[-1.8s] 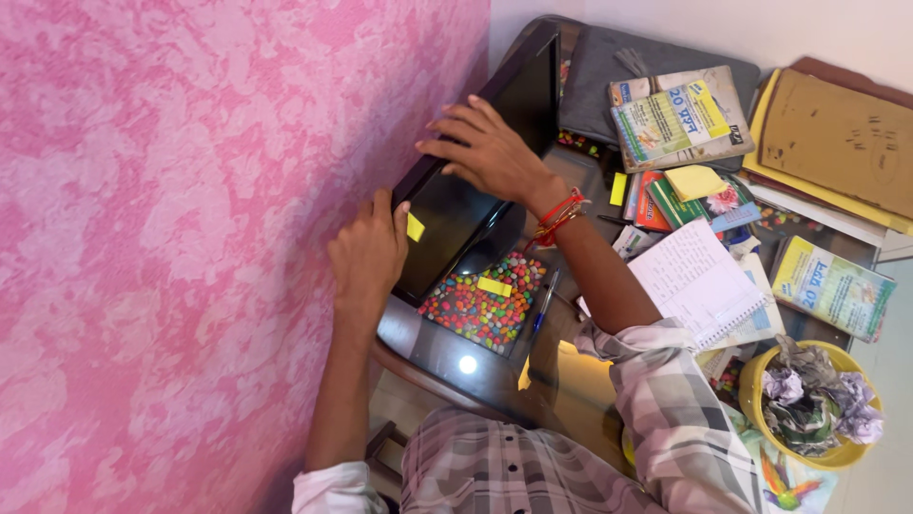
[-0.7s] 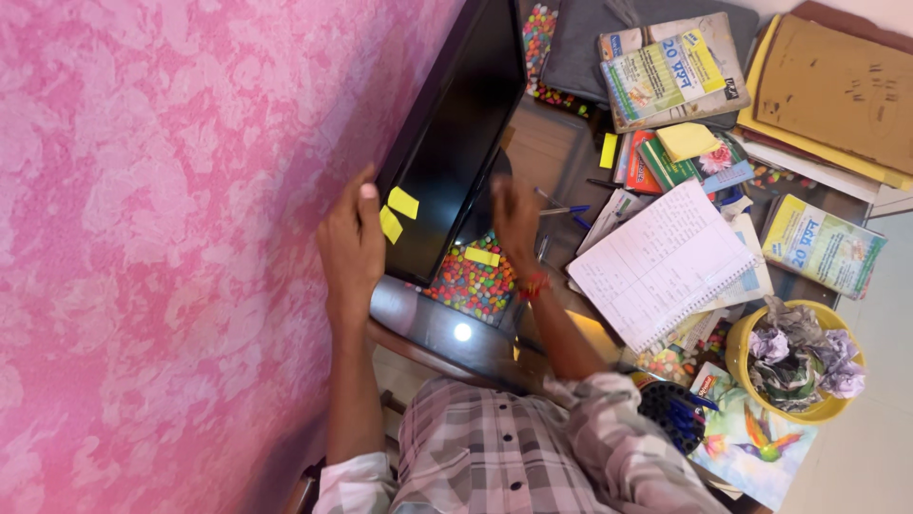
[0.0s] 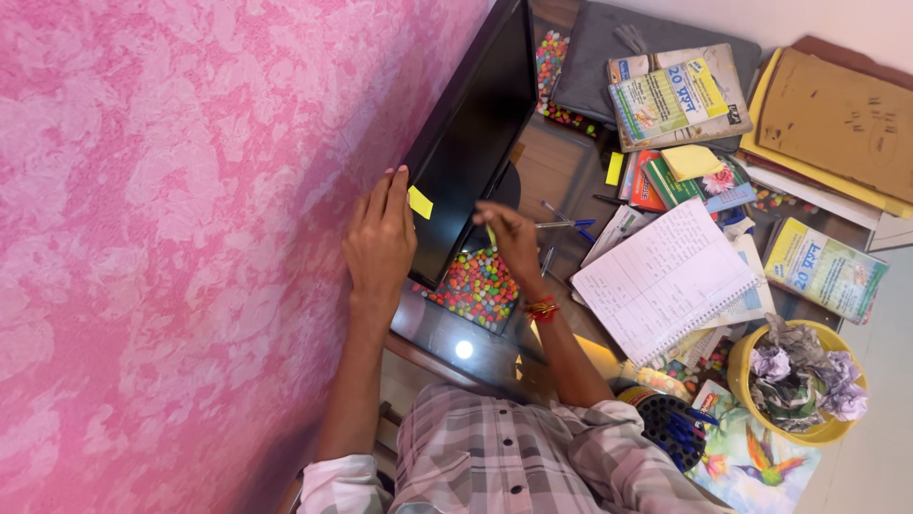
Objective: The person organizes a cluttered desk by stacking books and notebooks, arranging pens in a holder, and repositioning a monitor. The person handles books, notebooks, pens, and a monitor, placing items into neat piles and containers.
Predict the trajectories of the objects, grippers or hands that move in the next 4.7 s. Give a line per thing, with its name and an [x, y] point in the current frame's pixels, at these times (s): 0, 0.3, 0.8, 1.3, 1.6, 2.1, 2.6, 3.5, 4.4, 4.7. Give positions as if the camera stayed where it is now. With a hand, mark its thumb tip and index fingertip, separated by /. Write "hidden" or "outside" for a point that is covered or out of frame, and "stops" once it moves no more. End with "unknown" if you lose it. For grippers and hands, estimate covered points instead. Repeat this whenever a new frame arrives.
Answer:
black computer monitor: [474, 140] [457, 140] [454, 130] [453, 118] [454, 121] [454, 119] [457, 121] [483, 140] [499, 149] [488, 147]
yellow sticky note strip: [491, 236] [472, 185] [447, 172] [424, 161] [413, 166] [409, 163] [438, 180] [477, 307] stops
clear pen with blue cap: [546, 264] [546, 264] [546, 264] [546, 264] [546, 264] [546, 264] [546, 264] [546, 264] [667, 366] outside
left hand: [404, 194]/[397, 167] [378, 185]/[382, 164] [371, 179]/[377, 160] [372, 177]/[374, 156] [373, 178]/[375, 157] [376, 174]/[377, 155] [376, 169]/[378, 152] [425, 186]/[409, 161] [446, 206]/[433, 180] [421, 213]/[407, 193]
right hand: [488, 214]/[480, 205] [462, 168]/[454, 133] [429, 161]/[423, 160] [418, 164]/[422, 149] [425, 155]/[419, 158] [410, 150]/[411, 172] [441, 178]/[443, 170] [506, 296]/[510, 285] [571, 329]/[578, 331] [622, 375]/[633, 371]

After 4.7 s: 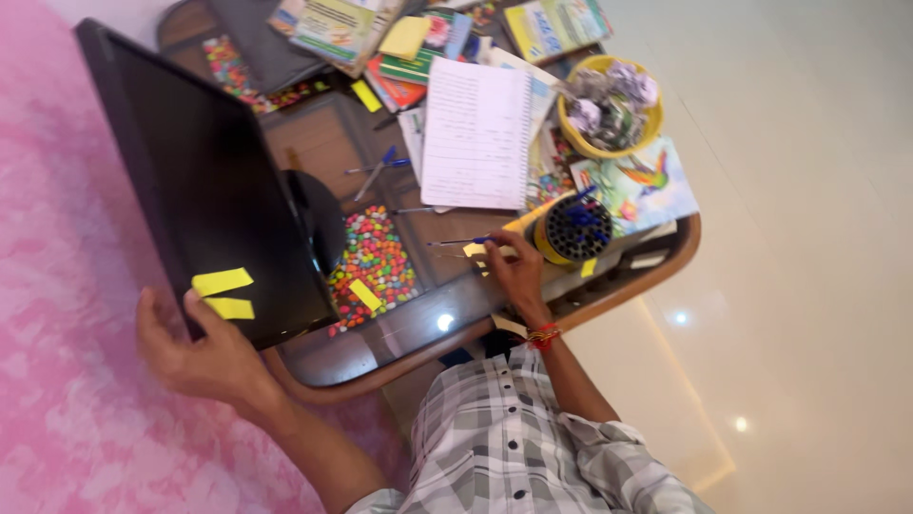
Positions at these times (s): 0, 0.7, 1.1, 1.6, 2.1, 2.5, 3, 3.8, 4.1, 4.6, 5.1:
black computer monitor: [214, 193] [242, 173] stops
round perforated pen holder: [575, 230] [575, 230] [575, 230] [575, 230] [575, 230] [575, 230] [575, 230] [575, 230] [582, 232] [544, 242] [488, 246]
clear pen with blue cap: [464, 241] [732, 231] [809, 192] hidden hidden hidden hidden hidden hidden hidden hidden
clear pen with dark tip: [421, 210] [421, 210] [421, 210] [438, 225] [455, 241] [500, 258] [574, 248] [586, 248] hidden hidden hidden
left hand: [185, 297]/[154, 294] [574, 268]/[578, 260] [574, 242]/[574, 238] [478, 230]/[467, 205] [449, 244]/[444, 242] [502, 267]/[502, 263] [559, 251]/[560, 244] [569, 223]/[574, 209] [581, 225]/[591, 205] [524, 254]/[528, 223] [414, 228]/[404, 206]
right hand: [488, 244]/[492, 233] [655, 253]/[664, 244] [667, 245]/[669, 234] [662, 255]/[660, 244] [560, 258]/[556, 248] [531, 248]/[529, 233] [605, 242]/[619, 224] [604, 248]/[607, 237] [608, 243]/[633, 222] [566, 249]/[577, 216] [505, 252]/[511, 214]

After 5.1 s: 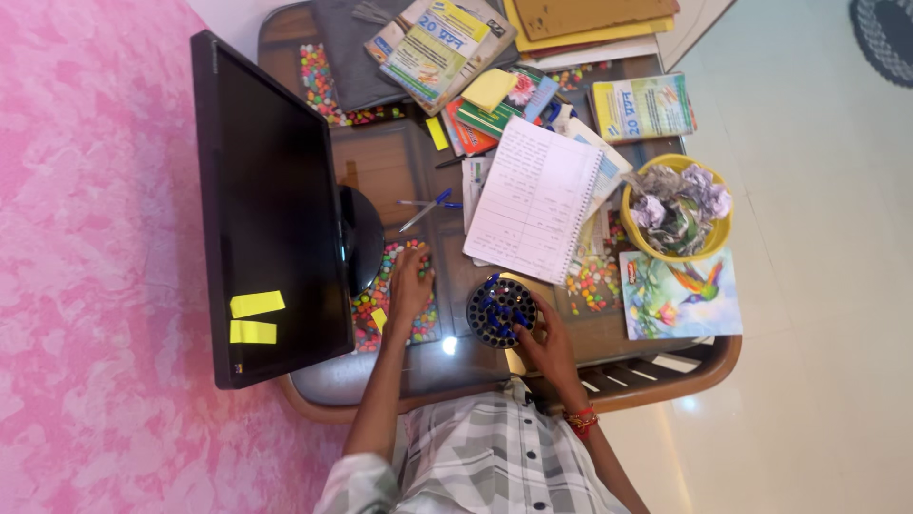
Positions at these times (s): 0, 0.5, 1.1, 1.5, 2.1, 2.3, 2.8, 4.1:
round perforated pen holder: [501, 313] [481, 308] stops
clear pen with blue cap: [425, 211] [429, 215] [517, 281] [518, 286] [520, 302] [508, 308] hidden hidden
clear pen with blue cap: [431, 203] [431, 203] [431, 203] [431, 203] [431, 203] [431, 203] [430, 215] [501, 312]
left hand: [432, 271]/[427, 248] [418, 242]/[419, 239] [498, 287]/[497, 277] [500, 292]/[503, 283] [484, 279]/[492, 269] [475, 273]/[482, 262] [445, 237]/[442, 198] [469, 307]/[468, 296]
right hand: [516, 326]/[532, 289] [519, 302]/[517, 286] [524, 267]/[529, 244] [533, 290]/[538, 266] [525, 305]/[521, 290] [515, 322]/[510, 288] [537, 320]/[520, 297] [544, 325]/[526, 309]

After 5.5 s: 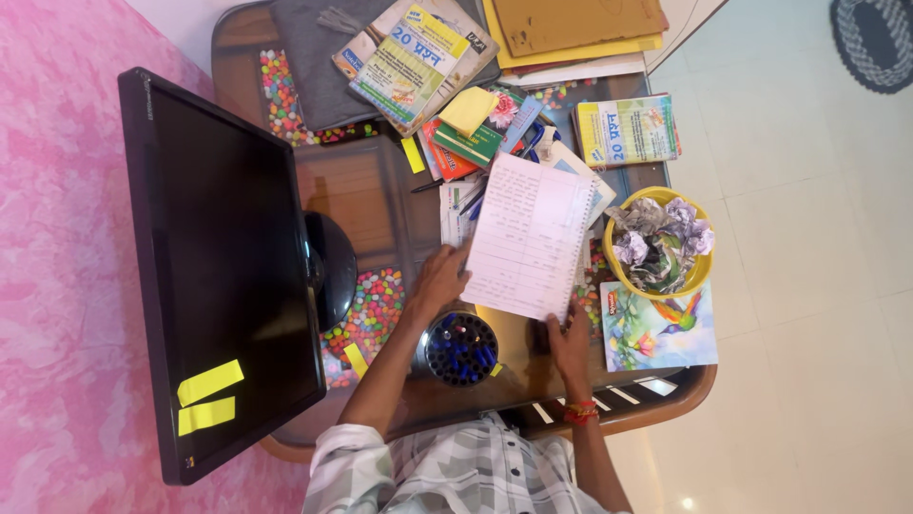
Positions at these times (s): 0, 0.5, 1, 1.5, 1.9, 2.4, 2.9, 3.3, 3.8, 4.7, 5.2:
open spiral notebook: [528, 237] [532, 237] [537, 236] [539, 242] [541, 260] [569, 307] stops
pink pen: hidden [485, 196] [484, 200] [482, 203] [460, 238] [499, 288] [526, 348] [542, 351] [514, 358] [494, 344] [496, 354]
blue-capped ballpoint pen: [472, 201] [472, 201] [493, 186] [479, 198] [465, 226] [471, 303] [504, 366] [430, 331] [451, 336] [458, 335] [465, 340]
dark ballpoint pen: hidden hidden hidden hidden hidden [474, 302] [504, 366] [435, 335] [452, 341] [463, 344] [466, 348]
clear ballpoint pen with blue end: hidden hidden hidden hidden hidden [456, 313] [490, 370] [420, 344] [439, 350] [450, 336] [454, 340]
left hand: [471, 273]/[472, 235] [464, 227]/[464, 191] [493, 200]/[471, 183] [472, 218]/[462, 218] [456, 246]/[448, 244] [462, 319]/[463, 297] [491, 378]/[497, 357] [429, 349]/[433, 340] [445, 356]/[445, 349] [476, 350]/[476, 342] [478, 351]/[477, 337]
right hand: [550, 314]/[573, 296] [548, 311]/[561, 308] [550, 314]/[563, 311] [548, 316]/[563, 310] [544, 330]/[566, 314] [527, 336]/[540, 306] [542, 338]/[537, 327] [570, 351]/[584, 335] [525, 356]/[529, 348] [521, 344]/[517, 346] [511, 347]/[506, 348]

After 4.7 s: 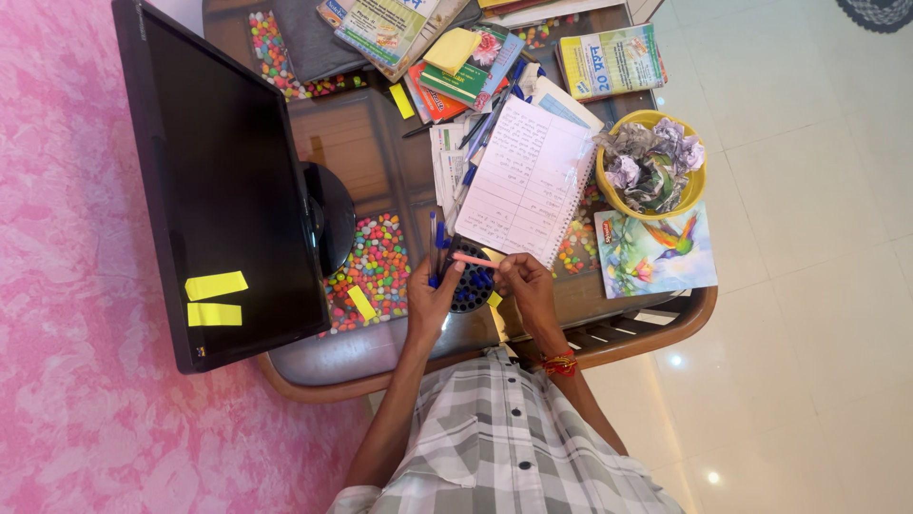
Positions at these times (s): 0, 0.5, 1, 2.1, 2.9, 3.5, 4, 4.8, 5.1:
pink pen: [478, 260] [479, 269] [482, 261] [500, 268] hidden hidden hidden hidden hidden
blue-capped ballpoint pen: [439, 246] [444, 247] [445, 245] [490, 244] [494, 241] [491, 243] [493, 248] [489, 271] [478, 249]
dark ballpoint pen: [447, 258] [448, 260] [449, 258] [488, 250] [491, 248] [488, 250] [489, 255] [489, 277] [505, 270]
clear ballpoint pen with blue end: [434, 251] [437, 253] [438, 250] [477, 257] [481, 255] [477, 257] [480, 260] [471, 284] [471, 255]
left hand: [459, 262]/[460, 257] [459, 261]/[459, 250] [460, 257]/[460, 251] [479, 258]/[475, 248] [481, 257]/[478, 247] [480, 256]/[477, 245] [482, 265]/[478, 239] [479, 287]/[487, 277] [470, 279]/[479, 272]
right hand: [505, 263]/[502, 266] [496, 266]/[492, 270] [508, 258]/[500, 263] [503, 273]/[504, 261] [498, 275]/[501, 263] [499, 276]/[501, 264] [498, 276]/[502, 263] [496, 282]/[494, 276] [508, 276]/[506, 269]

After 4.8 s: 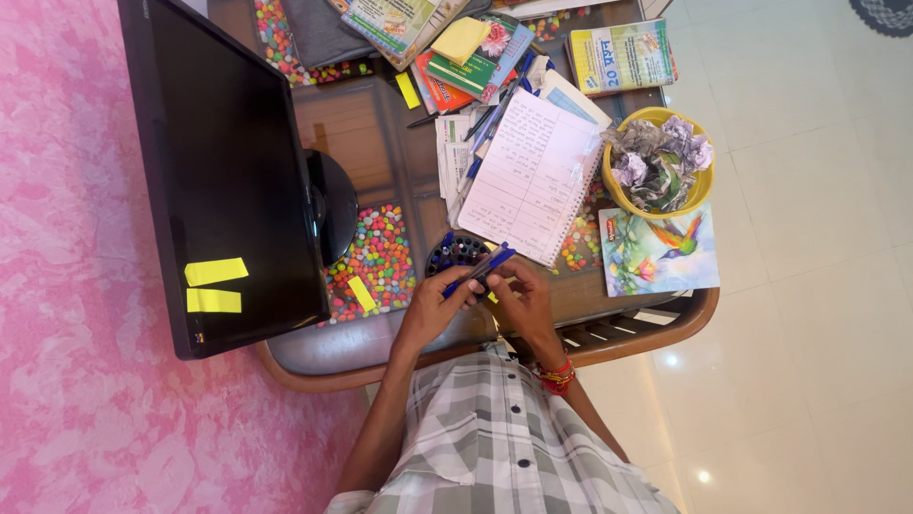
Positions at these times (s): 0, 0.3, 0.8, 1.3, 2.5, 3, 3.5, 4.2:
blue-capped ballpoint pen: [485, 266] [474, 243] [428, 229] [437, 233] [502, 262] [510, 257] [499, 247] [484, 249]
dark ballpoint pen: [485, 271] [501, 265] [509, 260] [507, 259] hidden hidden hidden hidden
clear ballpoint pen with blue end: [466, 278] [466, 249] [420, 237] [430, 240] [449, 251] [413, 249] [400, 277] [391, 268]
left hand: [474, 282]/[482, 272] [465, 273]/[475, 266] [430, 251]/[439, 250] [439, 256]/[447, 254] [459, 265]/[463, 247] [421, 252]/[422, 237] [400, 279]/[389, 257] [406, 291]/[382, 273]
right hand: [491, 277]/[490, 271] [504, 271]/[502, 264] [511, 268]/[519, 252] [510, 266]/[517, 247] [524, 267]/[529, 256] [530, 265]/[544, 255] [516, 252]/[521, 244] [490, 252]/[491, 247]

